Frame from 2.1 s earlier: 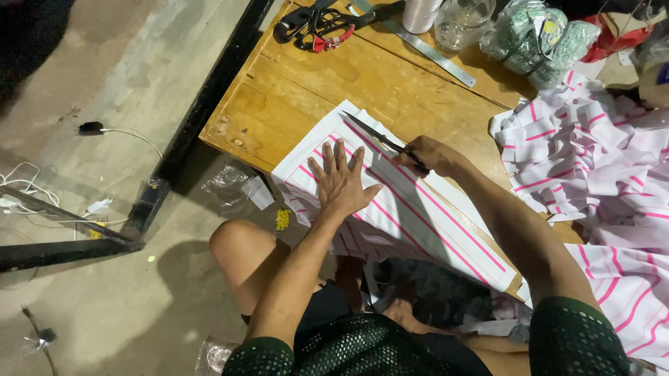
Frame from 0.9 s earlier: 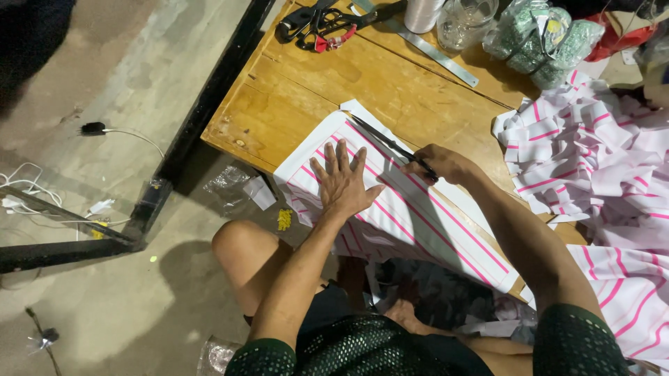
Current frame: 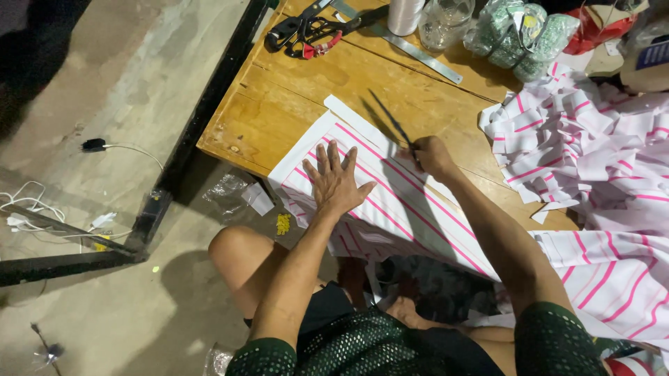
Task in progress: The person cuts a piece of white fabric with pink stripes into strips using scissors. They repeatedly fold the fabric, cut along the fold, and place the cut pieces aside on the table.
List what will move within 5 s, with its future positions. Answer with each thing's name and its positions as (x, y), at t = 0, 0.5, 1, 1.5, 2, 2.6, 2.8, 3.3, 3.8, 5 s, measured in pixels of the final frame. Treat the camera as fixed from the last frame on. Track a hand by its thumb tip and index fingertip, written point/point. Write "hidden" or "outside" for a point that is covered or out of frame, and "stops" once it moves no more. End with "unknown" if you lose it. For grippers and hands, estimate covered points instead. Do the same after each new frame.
black-handled tailor scissors: (400, 132) (465, 146) stops
white fabric panel with pink stripes: (382, 206) (382, 206) (382, 206) (382, 206) (382, 206) (382, 206) (382, 206) (386, 195) (380, 192) (350, 163)
white fabric strip: (395, 149) (395, 149) (395, 149) (428, 177) (470, 173) (576, 98) hidden hidden hidden hidden
left hand: (372, 186)/(353, 150) (371, 185)/(352, 150) (371, 182)/(351, 149) (433, 162)/(426, 145) (468, 170)/(467, 172) (537, 121)/(562, 99) (448, 167)/(458, 156) (425, 259)/(435, 253) (441, 226)/(429, 220) (397, 223)/(392, 214)
right hand: (411, 157)/(406, 159) (471, 180)/(474, 167) (397, 214)/(401, 212) (389, 216)/(398, 195) (390, 215)/(400, 194) (389, 215)/(399, 193) (389, 214)/(399, 194) (411, 190)/(403, 184) (420, 191)/(417, 182) (404, 168)/(404, 163)

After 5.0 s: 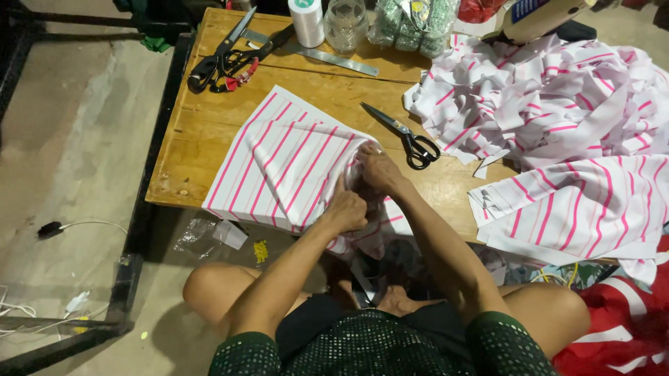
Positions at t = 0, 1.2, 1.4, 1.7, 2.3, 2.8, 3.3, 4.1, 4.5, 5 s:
black-handled tailor scissors: (402, 132) (402, 132) (402, 132) (402, 132) (402, 132) (402, 132) (406, 134) (470, 225) (448, 208) (450, 209)
white fabric panel with pink stripes: (305, 175) (285, 182) (283, 181) (301, 175) (277, 169) stops
left hand: (365, 219)/(358, 212) (346, 175)/(347, 154) (343, 164)/(329, 136) (314, 141)/(292, 122) (269, 136)/(241, 125) (352, 190)/(328, 164) (359, 192)/(332, 164) (385, 200)/(352, 170) stops
right hand: (357, 166)/(355, 162) (360, 165)/(355, 158) (358, 190)/(355, 175) (371, 206)/(380, 190) (341, 198)/(351, 170) (371, 184)/(371, 175) (416, 163)/(422, 152) (477, 253)/(491, 255) (459, 228)/(472, 231) (466, 228)/(480, 232)

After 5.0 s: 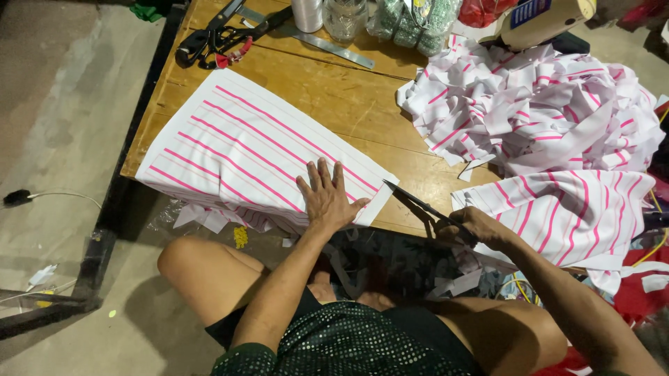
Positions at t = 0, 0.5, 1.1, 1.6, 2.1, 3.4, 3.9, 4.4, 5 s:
black-handled tailor scissors: (430, 210) (420, 203) (412, 197) (405, 193) (393, 187) (386, 184) (373, 175) (374, 176) (367, 170)
left hand: (368, 200)/(337, 163) (370, 201)/(337, 165) (370, 205)/(338, 166) (371, 206)/(339, 167) (371, 207)/(340, 168) (372, 210)/(346, 170) (369, 213)/(347, 172) stops
right hand: (444, 229)/(457, 234) (434, 224)/(445, 230) (429, 216)/(439, 224) (419, 211)/(428, 219) (409, 206)/(416, 213) (399, 206)/(407, 212) (391, 194)/(395, 200) (387, 197)/(399, 202) (379, 191)/(392, 194)

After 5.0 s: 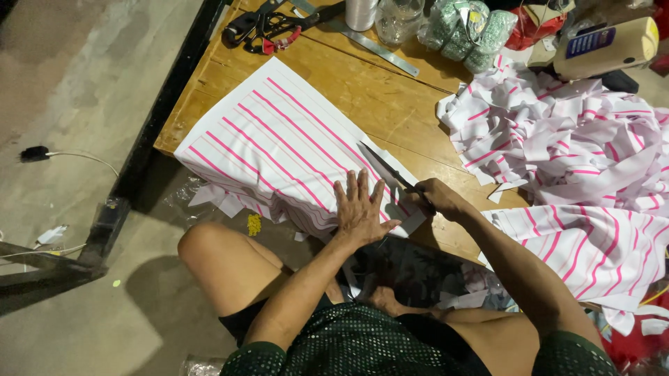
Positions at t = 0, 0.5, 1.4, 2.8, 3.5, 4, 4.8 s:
black-handled tailor scissors: (399, 179) (393, 171) (381, 157) (385, 191) (381, 188) (375, 182) (367, 170)
white fabric panel with pink stripes: (293, 153) (294, 153) (297, 158) (307, 177) stops
left hand: (400, 225)/(381, 182) (401, 226)/(382, 183) (398, 228)/(381, 196) (343, 177)/(316, 141) stops
right hand: (408, 201)/(420, 207) (394, 190)/(411, 197) (382, 176)/(395, 182) (384, 213)/(398, 219) (379, 206)/(392, 216) (379, 204)/(390, 212) (368, 190)/(383, 198)

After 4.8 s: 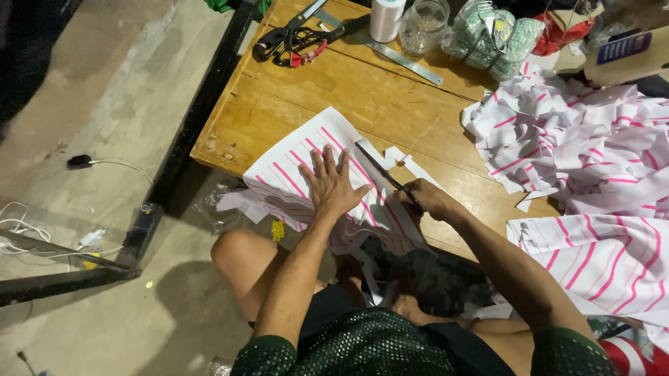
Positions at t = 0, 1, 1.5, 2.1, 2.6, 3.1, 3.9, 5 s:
black-handled tailor scissors: (390, 179) (380, 173) (371, 165) (367, 155) (360, 150) (358, 147) (352, 141) (472, 186)
right hand: (392, 198)/(406, 207) (394, 192)/(396, 205) (386, 188)/(388, 194) (377, 176)/(384, 183) (363, 171)/(377, 180) (362, 169)/(374, 177) (362, 163)/(366, 171) (470, 206)/(475, 197)

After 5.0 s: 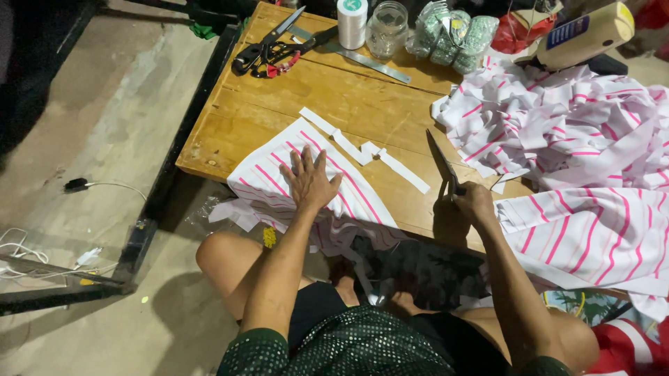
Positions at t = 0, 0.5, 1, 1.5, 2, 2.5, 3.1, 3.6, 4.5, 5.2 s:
white fabric panel with pink stripes: (311, 186) (311, 186) (305, 183) (311, 174) (308, 172) (333, 176) (333, 172) (318, 170) (320, 167) (311, 162)
crinkled white fabric strip: (366, 151) (366, 151) (366, 151) (370, 148) (528, 69) hidden hidden hidden hidden hidden
left hand: (340, 176)/(323, 152) (338, 176)/(321, 152) (349, 158)/(341, 145) (368, 143)/(372, 144) (506, 81)/(523, 34) (408, 234)/(411, 227) (391, 169)/(385, 144) (353, 152)/(350, 135) (369, 162)/(358, 128) (316, 138)/(307, 117)
right hand: (452, 196)/(456, 188) (401, 195)/(405, 186) (349, 199)/(352, 178) (361, 191)/(366, 171) (366, 192)/(367, 172) (386, 165)/(386, 148) (388, 219)/(388, 205) (389, 193)/(386, 182) (398, 206)/(401, 188) (378, 200)/(389, 175)

